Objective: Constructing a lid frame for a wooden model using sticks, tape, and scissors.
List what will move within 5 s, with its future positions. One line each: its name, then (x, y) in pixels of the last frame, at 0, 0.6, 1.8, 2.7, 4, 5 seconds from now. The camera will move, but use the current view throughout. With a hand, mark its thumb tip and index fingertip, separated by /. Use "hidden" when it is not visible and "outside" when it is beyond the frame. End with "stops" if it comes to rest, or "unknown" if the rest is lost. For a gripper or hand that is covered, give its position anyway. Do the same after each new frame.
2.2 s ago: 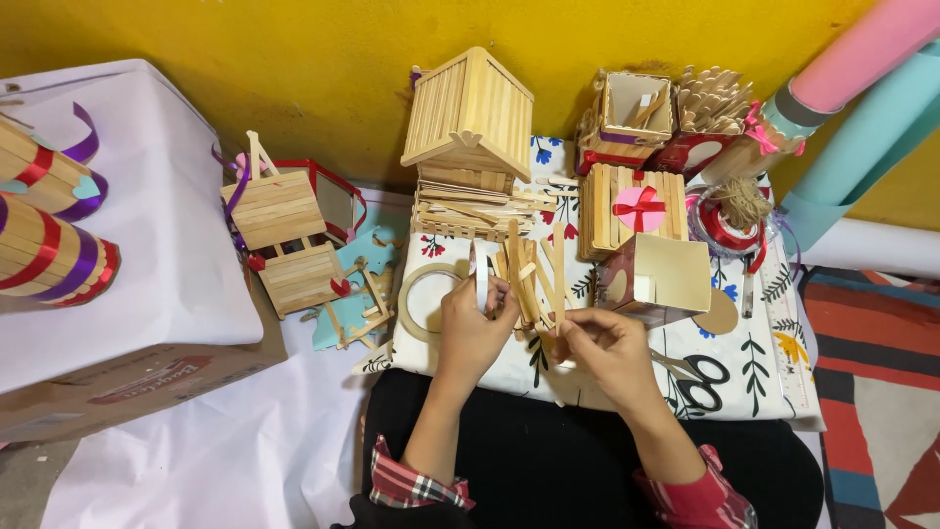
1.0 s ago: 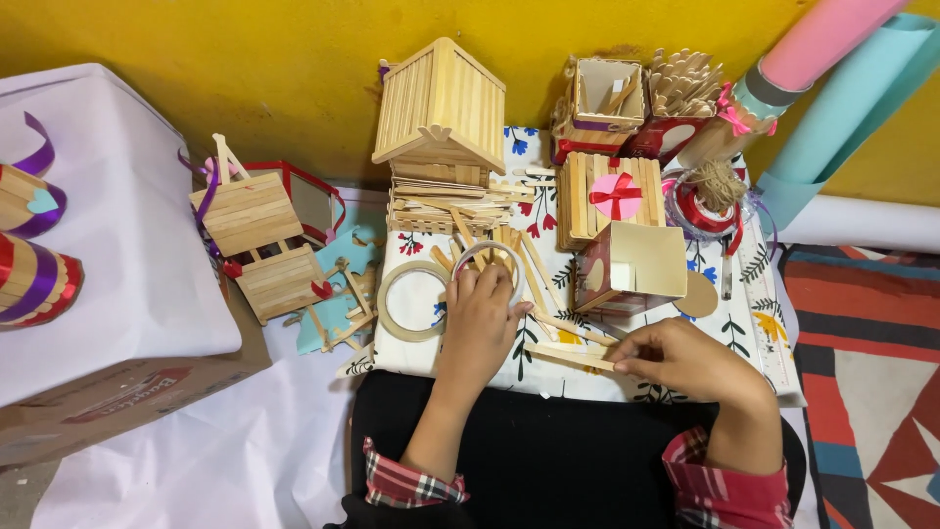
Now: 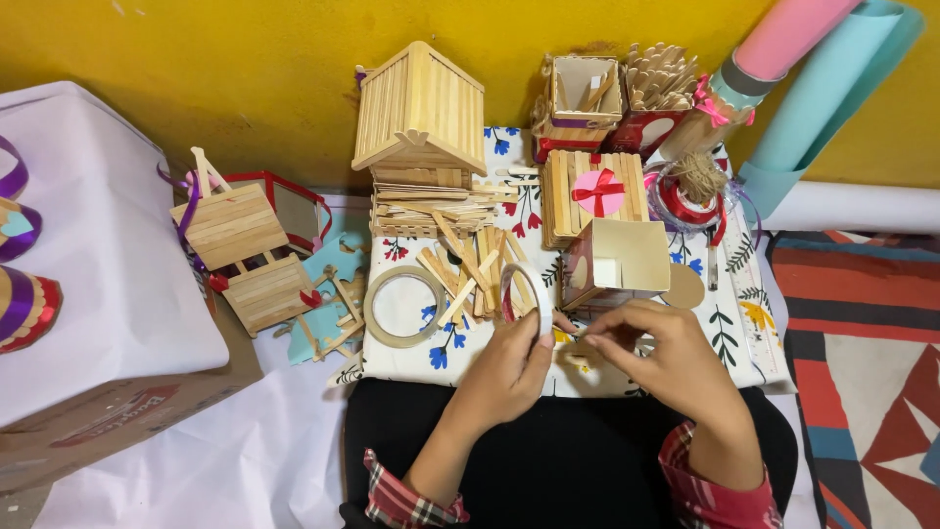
white tape roll: (526, 301) (600, 325) (703, 340) (697, 352) (757, 370) (535, 263)
black-handled scissors: hidden hidden (698, 376) (679, 361) (732, 349) (732, 349)
left hand: (542, 336)/(568, 334) (590, 355)/(574, 358) (588, 352)/(582, 327) (594, 359)/(591, 335) (609, 384)/(602, 342) (504, 300)/(516, 277)
right hand: (597, 347)/(592, 335) (597, 347)/(591, 331) (684, 433)/(710, 378) (691, 395)/(697, 357) (656, 365)/(656, 351) (594, 370)/(590, 329)

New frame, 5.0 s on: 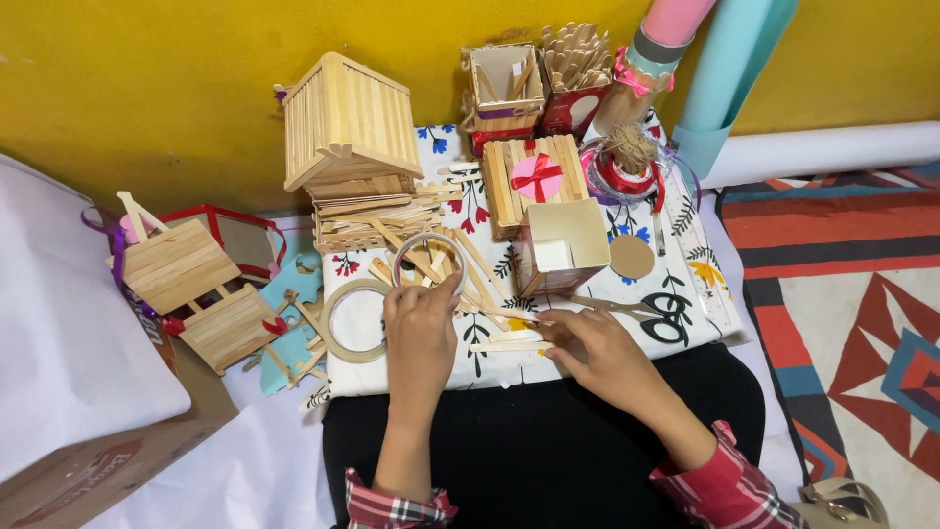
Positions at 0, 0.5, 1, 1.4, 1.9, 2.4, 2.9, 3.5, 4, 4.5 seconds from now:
white tape roll: (429, 266) (396, 281) stops
wooden craft stick with tape: (499, 312) (517, 316) (524, 325) (514, 319) (521, 316) (515, 312) (528, 325) (513, 317) (499, 316) (501, 319)
left hand: (451, 300)/(459, 275) (519, 358)/(517, 348) (486, 329)/(486, 322) (481, 316)/(483, 318) (482, 316)/(483, 306) (464, 308)/(466, 304) (490, 281)/(486, 286) (443, 278)/(458, 273) (458, 268)/(469, 272) (475, 263)/(475, 268)
right hand: (550, 353)/(541, 315) (555, 346)/(548, 314) (571, 331)/(576, 278) (557, 325)/(574, 289) (561, 313)/(581, 285) (561, 319)/(561, 304) (561, 327)/(552, 314) (564, 332)/(550, 313) (520, 338)/(507, 314) (535, 335)/(520, 315)

